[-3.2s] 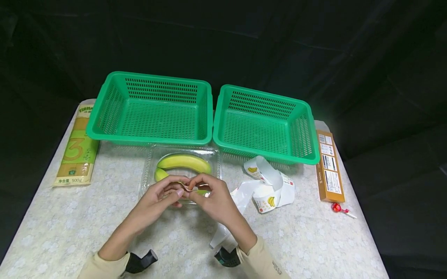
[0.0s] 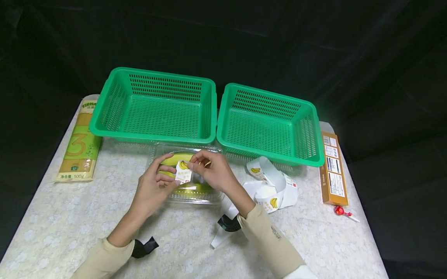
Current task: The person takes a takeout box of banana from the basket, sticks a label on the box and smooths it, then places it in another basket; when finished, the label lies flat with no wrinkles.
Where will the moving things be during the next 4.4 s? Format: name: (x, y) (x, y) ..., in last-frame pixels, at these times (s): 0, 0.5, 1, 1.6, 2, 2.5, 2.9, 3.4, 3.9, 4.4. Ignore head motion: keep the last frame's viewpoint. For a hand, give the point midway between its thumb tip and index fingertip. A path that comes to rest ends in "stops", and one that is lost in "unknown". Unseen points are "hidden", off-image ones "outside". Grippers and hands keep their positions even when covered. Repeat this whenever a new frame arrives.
left hand: (187, 166) (192, 163) stops

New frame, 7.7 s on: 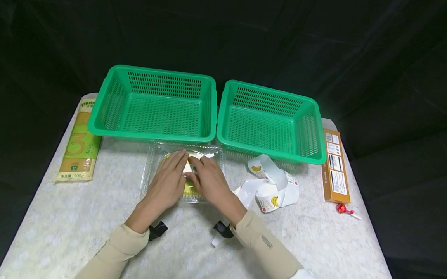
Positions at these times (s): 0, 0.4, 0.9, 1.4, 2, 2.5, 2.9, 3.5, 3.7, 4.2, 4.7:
left hand: (195, 162) (195, 162) (195, 163) (195, 162) (195, 162) (195, 161) (199, 162) (205, 166) (205, 167) (209, 185) (192, 179)
right hand: (197, 164) (198, 164) (197, 168) (197, 173) (197, 180) (197, 182) (203, 177) (225, 159) stops

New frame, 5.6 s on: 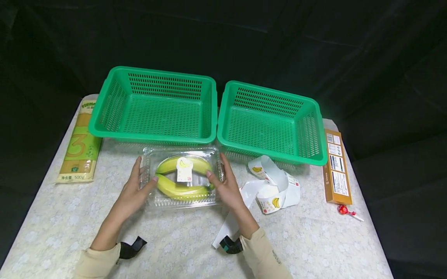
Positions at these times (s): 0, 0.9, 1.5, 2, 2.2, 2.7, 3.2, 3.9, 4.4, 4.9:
white banana sticker label: (184, 170) (187, 174) (197, 177) (211, 174) (216, 172) (236, 167) (248, 157) (257, 150) (259, 147) (259, 142)
clear plastic box of bananas: (183, 177) (186, 181) (196, 184) (210, 179) (214, 177) (231, 171) (242, 163) (250, 156) (253, 153) (253, 147)
left hand: (159, 164) (163, 169) (170, 171) (178, 169) (181, 168) (197, 167) (213, 159) (223, 150) (226, 148) (226, 143)
right hand: (223, 160) (229, 165) (241, 169) (257, 167) (263, 165) (279, 161) (291, 157) (299, 153) (301, 149) (300, 144)

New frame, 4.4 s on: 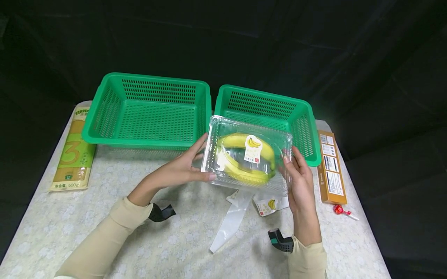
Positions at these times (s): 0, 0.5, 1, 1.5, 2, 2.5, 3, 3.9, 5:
white banana sticker label: (253, 150) (253, 144) (253, 142) (254, 139) (255, 135) (257, 130) (258, 127) (260, 120) (259, 114)
clear plastic box of bananas: (247, 156) (247, 149) (248, 149) (249, 146) (249, 142) (252, 137) (254, 135) (256, 130) (255, 125)
right hand: (294, 150) (293, 145) (293, 143) (294, 140) (295, 137) (297, 132) (296, 130) (299, 125) (298, 119)

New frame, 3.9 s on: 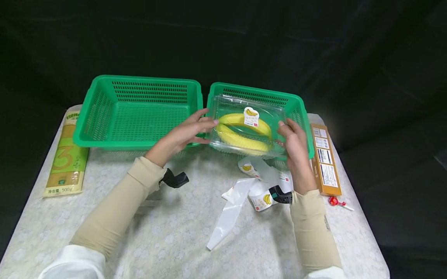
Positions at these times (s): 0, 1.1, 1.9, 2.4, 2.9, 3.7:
left hand: (222, 116) (223, 111) (225, 112) (229, 115) (230, 117) (235, 122)

